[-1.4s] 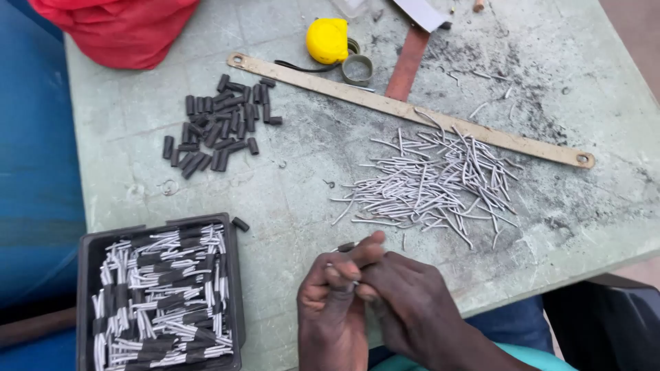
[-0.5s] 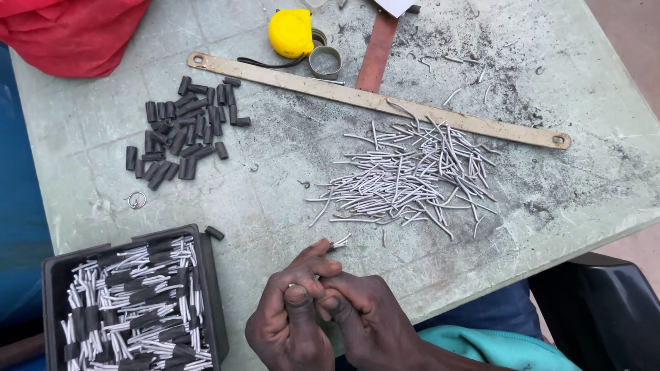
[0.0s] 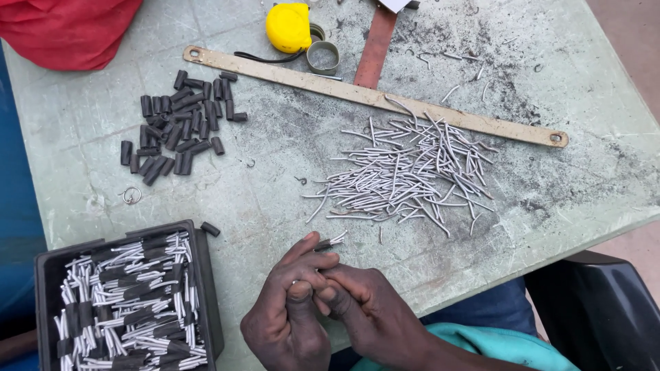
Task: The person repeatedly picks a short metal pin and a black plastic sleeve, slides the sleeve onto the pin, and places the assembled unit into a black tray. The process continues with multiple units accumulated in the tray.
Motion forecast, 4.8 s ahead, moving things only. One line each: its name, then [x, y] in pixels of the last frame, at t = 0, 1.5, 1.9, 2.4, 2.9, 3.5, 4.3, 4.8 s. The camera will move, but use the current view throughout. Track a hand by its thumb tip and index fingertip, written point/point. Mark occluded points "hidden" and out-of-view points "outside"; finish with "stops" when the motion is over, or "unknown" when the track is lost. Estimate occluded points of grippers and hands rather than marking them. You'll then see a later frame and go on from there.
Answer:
black sleeve with metal pins: [324, 245] [325, 246] [328, 249] [336, 252] [343, 257] [352, 267] [353, 268] [352, 259]
short metal pin: [317, 272] [392, 209] [366, 237] [363, 246] [363, 252] [373, 257] [367, 267] hidden
left hand: [299, 285]/[325, 280] [329, 256]/[323, 231] [320, 252]/[329, 241] [319, 252]/[336, 243] [326, 260]/[341, 248] [334, 266]/[349, 261] [346, 268]/[342, 263] [353, 264]/[342, 259]
right hand: [320, 288]/[328, 315] [407, 223]/[404, 214] [388, 242]/[384, 237] [384, 246]/[381, 247] [381, 249]/[373, 250] [392, 256]/[398, 247] [375, 262]/[377, 261] [367, 255]/[354, 252]

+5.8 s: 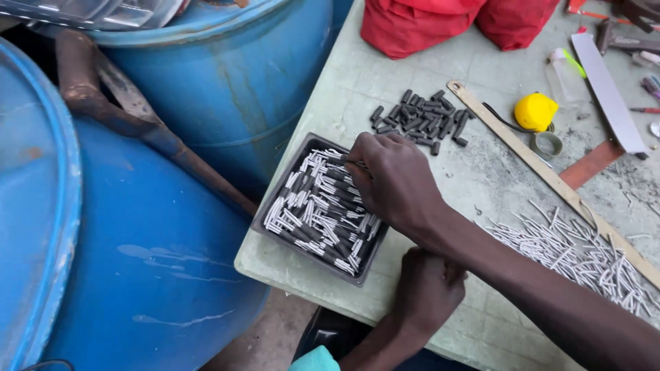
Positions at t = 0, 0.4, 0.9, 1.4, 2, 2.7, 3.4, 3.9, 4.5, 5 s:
black plastic sleeve: hidden hidden hidden [494, 201] [474, 246] [460, 240] [473, 256] [455, 241] [454, 238] [464, 248]
short metal pin: hidden hidden hidden hidden hidden [511, 263] [469, 242] [465, 255] [469, 254] hidden
short metal pin: hidden hidden hidden hidden hidden hidden hidden hidden [506, 254] [491, 262]
left hand: [457, 271]/[444, 283] [453, 262]/[467, 266] [470, 247]/[474, 252] [470, 241]/[459, 215] [477, 244]/[473, 236] [462, 237]/[454, 232] [480, 255]/[473, 238] [458, 235]/[447, 226] [455, 236]/[447, 231] [467, 245]/[455, 240]
right hand: [349, 165]/[356, 163] [326, 167]/[328, 166] [456, 134]/[442, 123] [501, 198]/[491, 202] [581, 264]/[566, 249] [523, 276]/[522, 272] [483, 275]/[502, 276] [476, 220]/[477, 219] [545, 274]/[555, 274] [496, 276]/[504, 275]

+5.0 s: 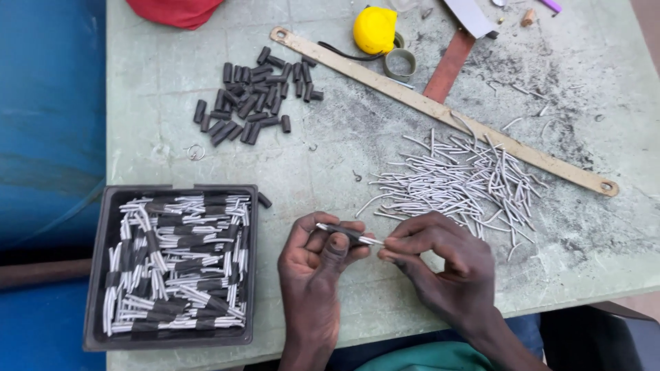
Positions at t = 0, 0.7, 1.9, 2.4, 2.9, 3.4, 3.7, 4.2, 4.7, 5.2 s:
black plastic sleeve: [345, 234] [345, 231] [372, 249] [367, 245] [359, 241] [361, 246] hidden hidden hidden hidden
short metal pin: hidden hidden [353, 238] [346, 232] [336, 228] hidden hidden hidden hidden hidden
bent metal pin: hidden hidden hidden hidden hidden [387, 235] [371, 247] [354, 251] [355, 251] hidden
left hand: [344, 232]/[337, 226] [344, 229]/[341, 221] [367, 244]/[369, 238] [363, 240]/[367, 231] [353, 235]/[357, 227] [350, 233]/[367, 235] [344, 229]/[357, 249] [339, 237]/[345, 252] [334, 233]/[354, 251] [326, 238]/[348, 260]
right hand: [382, 255]/[389, 250] [396, 191]/[397, 175] [383, 264]/[394, 262] [421, 225]/[420, 237] [443, 183]/[442, 186] [415, 240]/[410, 244] [394, 247]/[393, 254] [363, 252]/[359, 271] [383, 263]/[354, 253] [353, 254]/[355, 276]

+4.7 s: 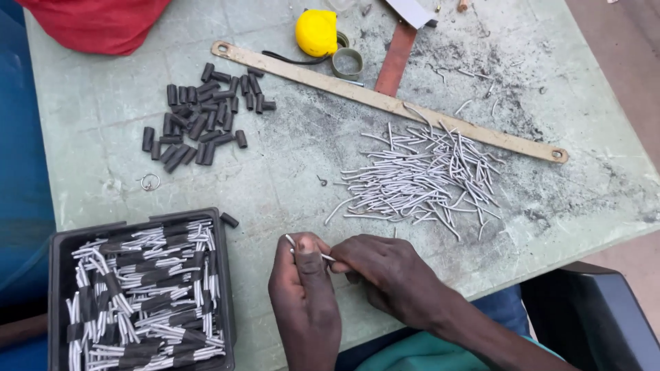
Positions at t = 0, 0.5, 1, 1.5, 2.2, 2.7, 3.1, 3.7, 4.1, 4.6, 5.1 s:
black plastic sleeve: hidden hidden hidden hidden hidden [302, 252] [311, 253] [318, 253] [331, 254] [338, 257] [345, 259]
bent metal pin: [328, 258] hidden hidden hidden hidden [349, 253] [339, 259] [340, 259] [289, 234] [296, 230] [338, 233]
left hand: [304, 243]/[328, 257] [295, 250]/[322, 267] [314, 250]/[338, 262] [294, 250]/[329, 260] [314, 253]/[332, 259] [276, 231]/[305, 221] [290, 235]/[301, 235] [294, 237]/[318, 237] [301, 243]/[330, 238] [315, 246]/[341, 230] [307, 234]/[364, 255]
right hand: [359, 265]/[328, 259] [325, 261]/[331, 282] [337, 265]/[347, 278] [348, 250]/[350, 266] [338, 253]/[350, 285] [362, 260]/[368, 259] [352, 265]/[358, 267] [353, 258]/[353, 256] [344, 261]/[359, 258] [355, 261]/[361, 254] [343, 226]/[327, 213]

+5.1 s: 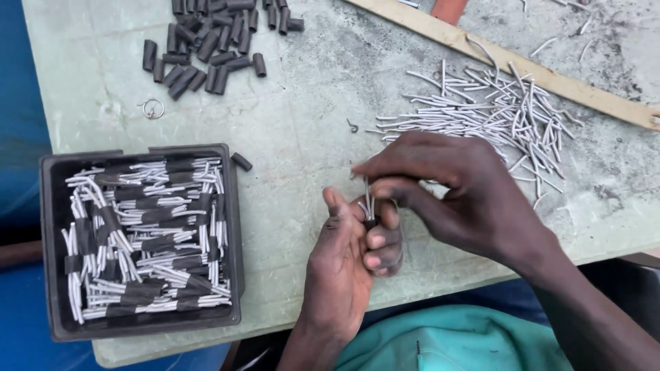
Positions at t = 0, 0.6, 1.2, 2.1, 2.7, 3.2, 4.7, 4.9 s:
black plastic sleeve: [371, 225] [353, 228] [334, 231] [105, 336] hidden hidden hidden hidden
black plastic sleeve: [295, 25] [295, 25] [295, 25] [295, 25] [295, 25] [295, 25] [295, 25] [322, 42]
short metal pins: hidden hidden hidden hidden hidden hidden [567, 49] [583, 52]
left hand: [329, 192]/[393, 223] [349, 195]/[392, 220] [278, 194]/[321, 233] [310, 162]/[367, 156] [255, 208]/[305, 189] [277, 205]/[329, 196] [339, 52]/[345, 29] [288, 43]/[291, 9]
right hand: [375, 187]/[357, 170] [386, 212]/[370, 214] [347, 233]/[347, 213] [120, 327]/[106, 333] [328, 136]/[324, 124] [474, 137]/[464, 101] [583, 48]/[576, 39] [604, 49]/[600, 37]

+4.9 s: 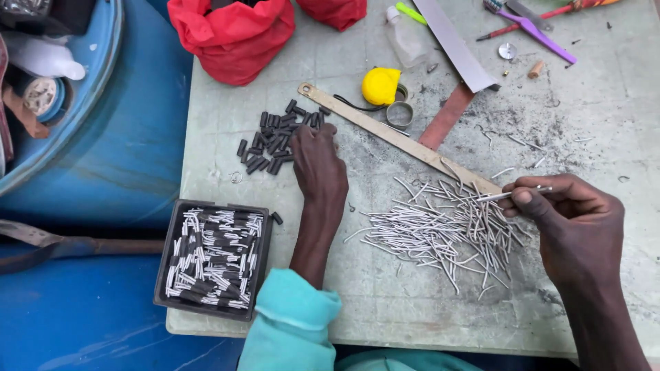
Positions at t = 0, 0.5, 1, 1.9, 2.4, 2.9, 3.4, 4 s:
black plastic sleeve: [342, 156] [386, 212] [403, 263] [387, 277] [370, 244] [374, 247] [383, 263] [340, 243]
short metal pins: [505, 194] [479, 218] [421, 258] [400, 276] [382, 243] hidden hidden [351, 241]
short metal pin: hidden hidden hidden hidden hidden [402, 251] [396, 264] hidden
left hand: [328, 149]/[333, 131] [383, 210]/[387, 201] [403, 260]/[407, 248] [384, 273]/[391, 262] [363, 241]/[374, 231] [367, 244]/[379, 234] [374, 255]/[392, 253] [330, 239]/[346, 233]
right hand: [516, 196]/[518, 187] [495, 214]/[503, 206] [434, 254]/[446, 245] [423, 270]/[422, 256] [444, 231]/[440, 226] [416, 254]/[412, 251] [392, 272]/[410, 253] [389, 218]/[391, 213]

